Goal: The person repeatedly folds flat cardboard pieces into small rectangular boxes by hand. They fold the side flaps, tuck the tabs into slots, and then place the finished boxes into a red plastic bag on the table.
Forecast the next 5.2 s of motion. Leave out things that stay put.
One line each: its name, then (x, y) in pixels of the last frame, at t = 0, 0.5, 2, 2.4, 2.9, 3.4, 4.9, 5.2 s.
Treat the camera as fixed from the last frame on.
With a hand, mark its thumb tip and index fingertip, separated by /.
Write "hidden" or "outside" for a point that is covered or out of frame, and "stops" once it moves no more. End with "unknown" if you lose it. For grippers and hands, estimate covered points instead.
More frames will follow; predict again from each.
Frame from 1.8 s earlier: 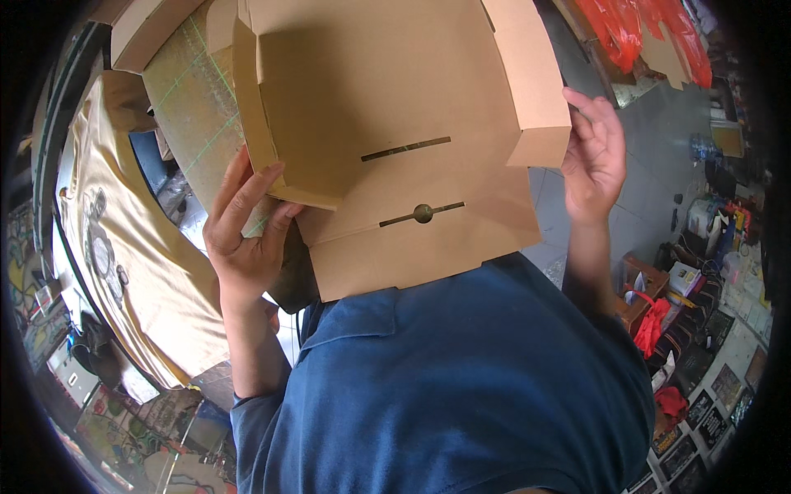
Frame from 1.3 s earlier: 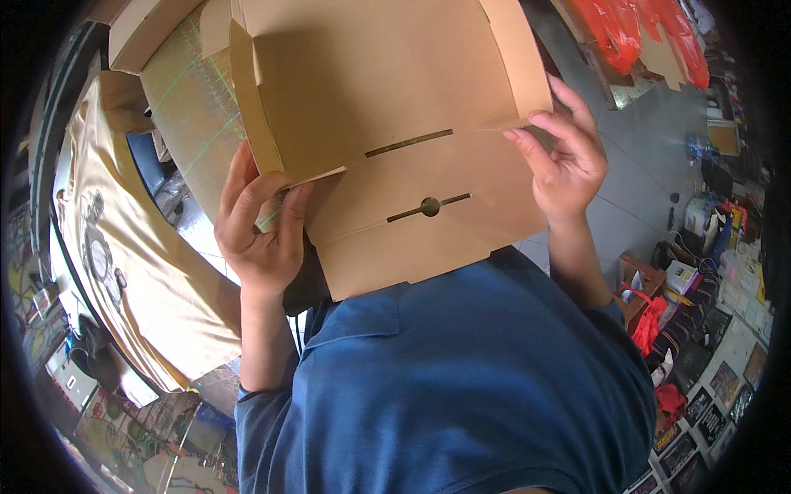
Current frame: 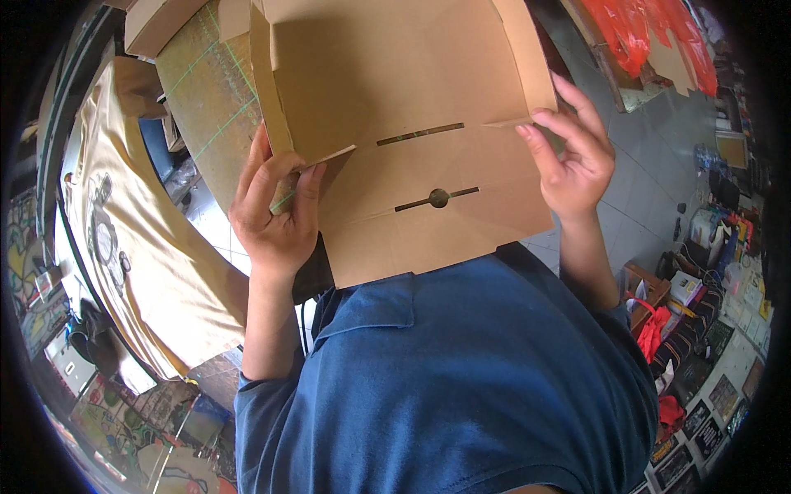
brown cardboard folding box: (408, 111) (406, 114) (400, 66) (391, 61) (393, 55) (393, 56) (398, 82) (400, 87)
left hand: (309, 166)/(301, 157) (305, 227)/(311, 151) (304, 199)/(277, 143) (291, 192)/(213, 171) (315, 180)/(290, 139) (367, 166)/(372, 132) (279, 80)/(281, 80) (287, 95)/(290, 98)
right hand: (521, 126)/(532, 112) (572, 176)/(534, 112) (529, 131)/(540, 83) (531, 122)/(588, 57) (513, 125)/(525, 58) (491, 131)/(473, 107) (504, 17)/(492, 15) (494, 34)/(482, 34)

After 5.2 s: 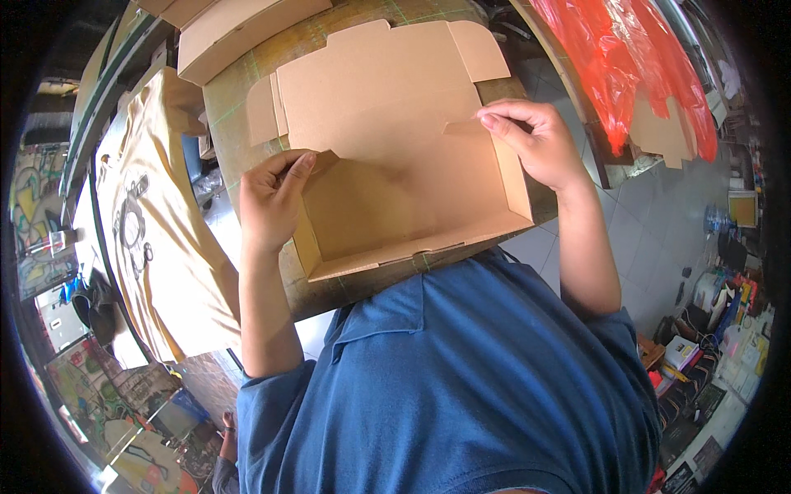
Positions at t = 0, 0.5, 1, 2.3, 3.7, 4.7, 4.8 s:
brown cardboard folding box: (398, 161) (396, 164) (397, 162) (415, 221) (400, 150) (395, 167) (396, 167)
left hand: (308, 154)/(311, 155) (316, 165)/(319, 167) (318, 166)/(287, 147) (224, 256)/(267, 207) (259, 170)/(264, 123) (387, 228)/(326, 180) (393, 232)/(330, 180)
right hand: (484, 118)/(476, 115) (486, 125)/(480, 123) (487, 126)/(479, 122) (604, 161)/(542, 133) (546, 113)/(506, 73) (457, 212)/(469, 159) (455, 214)/(468, 159)

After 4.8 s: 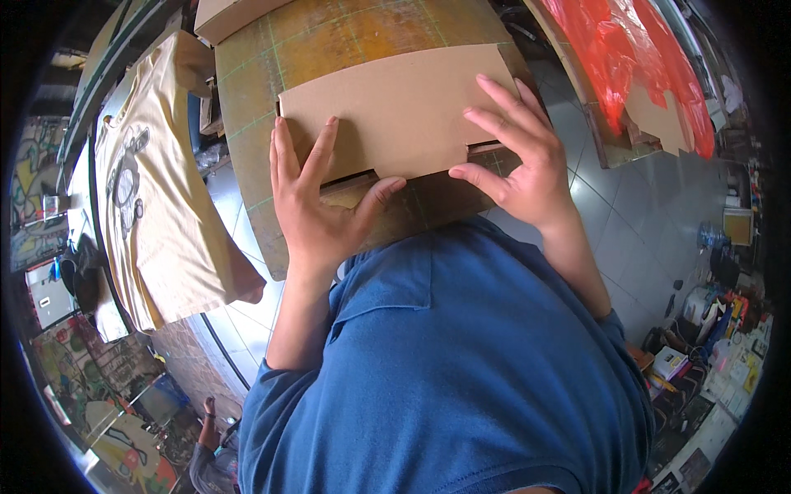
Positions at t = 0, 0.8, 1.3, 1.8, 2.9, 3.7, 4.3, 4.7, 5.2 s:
brown cardboard folding box: (402, 114) (396, 99) (393, 94) (391, 94) (394, 98) (397, 90) outside outside outside
left hand: (393, 180)/(334, 122) (381, 150)/(324, 113) (383, 148)/(328, 110) (381, 150)/(342, 112) (378, 160)/(391, 142) (309, 158)/(287, 134) (190, 1)/(184, 2) (192, 5)/(193, 7) (310, 81)/(283, 55)
right hand: (457, 167)/(474, 111) (452, 140)/(471, 96) (454, 131)/(475, 90) (447, 135)/(464, 100) (443, 148)/(452, 117) (523, 105)/(535, 78) outside outside (656, 159)/(676, 146)

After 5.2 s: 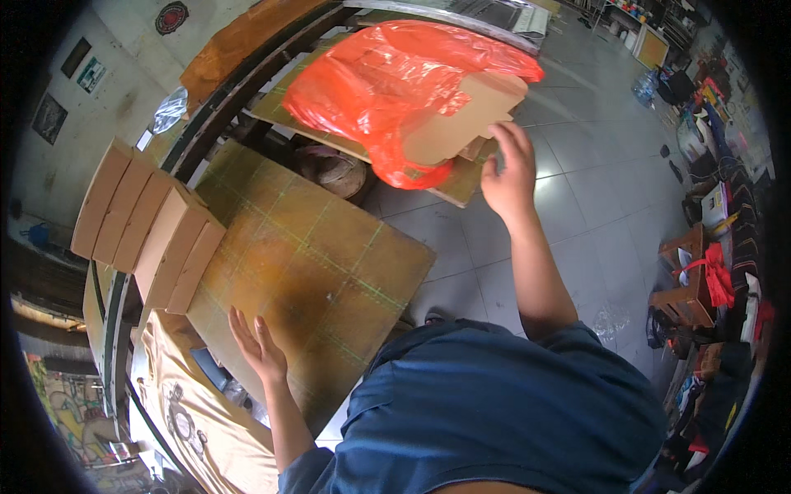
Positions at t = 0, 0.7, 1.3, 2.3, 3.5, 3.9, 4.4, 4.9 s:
brown cardboard folding box: (463, 120) (508, 144) (579, 312) (284, 353) (311, 321) (299, 333) stops
left hand: (252, 318)/(228, 308) (325, 307)/(290, 280) (393, 332)/(394, 301) (330, 414)/(334, 395) (265, 399)/(250, 385) (269, 386)/(261, 380) (275, 365)/(267, 358) (275, 368)/(268, 362)
right hand: (493, 152)/(492, 126) (562, 180)/(564, 171) (646, 308)/(662, 297) (405, 185)/(406, 162) (446, 290)/(430, 270) (425, 279)/(410, 261) (426, 280)/(414, 272) (383, 302)/(367, 281)

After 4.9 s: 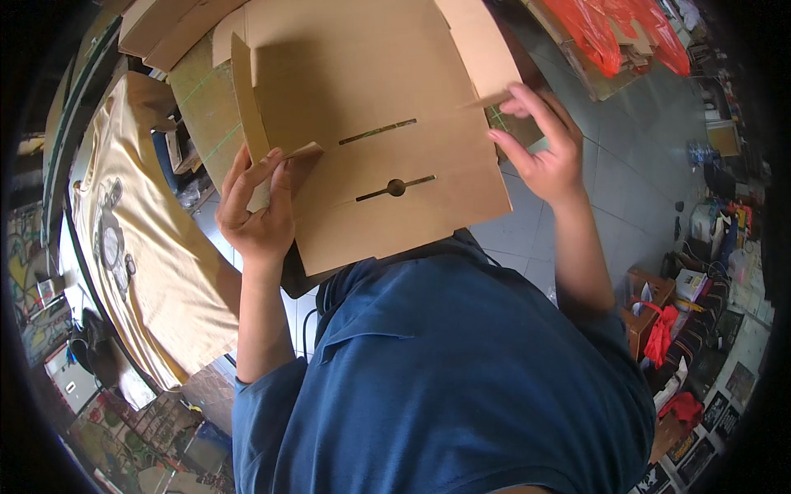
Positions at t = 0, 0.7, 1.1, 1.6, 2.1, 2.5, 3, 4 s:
brown cardboard folding box: (371, 114) (367, 104) (363, 97) (365, 89) (348, 48) (351, 60) (357, 60) (358, 71)
left hand: (279, 167)/(275, 153) (279, 169)/(279, 146) (271, 242)/(275, 151) (285, 241)/(270, 158) (273, 170)/(219, 145) (286, 182)/(235, 150) (300, 164)/(273, 137) (346, 172)/(353, 156)
right hand: (492, 134)/(500, 96) (474, 94)/(474, 80) (512, 147)/(468, 84) (504, 158)/(464, 90) (463, 95)/(507, 26) (453, 108)/(454, 52) (485, 100)/(485, 46) (463, 117)/(436, 110)

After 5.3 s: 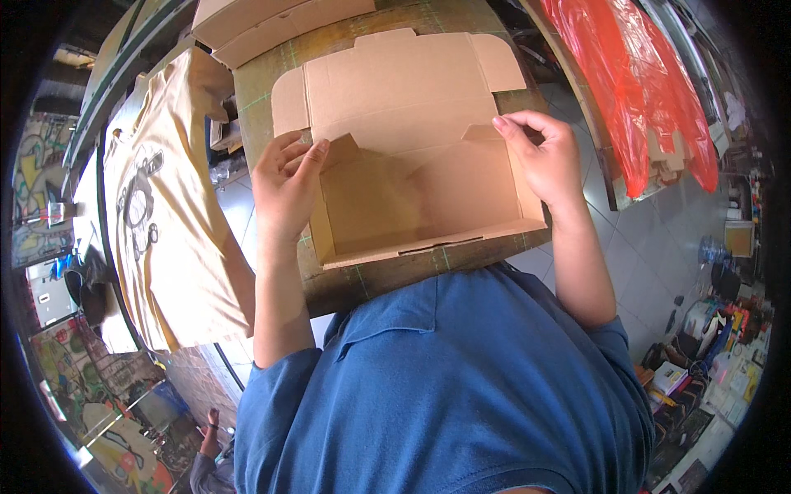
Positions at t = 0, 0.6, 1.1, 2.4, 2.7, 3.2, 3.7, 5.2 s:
brown cardboard folding box: (414, 154) (412, 156) (413, 161) (419, 169) (430, 169) (421, 170) (422, 161) (421, 161)
left hand: (325, 145)/(303, 136) (326, 154)/(285, 134) (318, 157)/(303, 140) (269, 162)/(292, 120) (296, 174)/(313, 137) (392, 236)/(359, 183) (387, 218)/(350, 177) (398, 211)/(371, 188)
right hand: (495, 121)/(500, 122) (493, 132)/(494, 130) (498, 136)/(500, 132) (556, 131)/(520, 94) (545, 153)/(518, 117) (475, 218)/(494, 167) (474, 202)/(497, 166) (474, 202)/(487, 180)

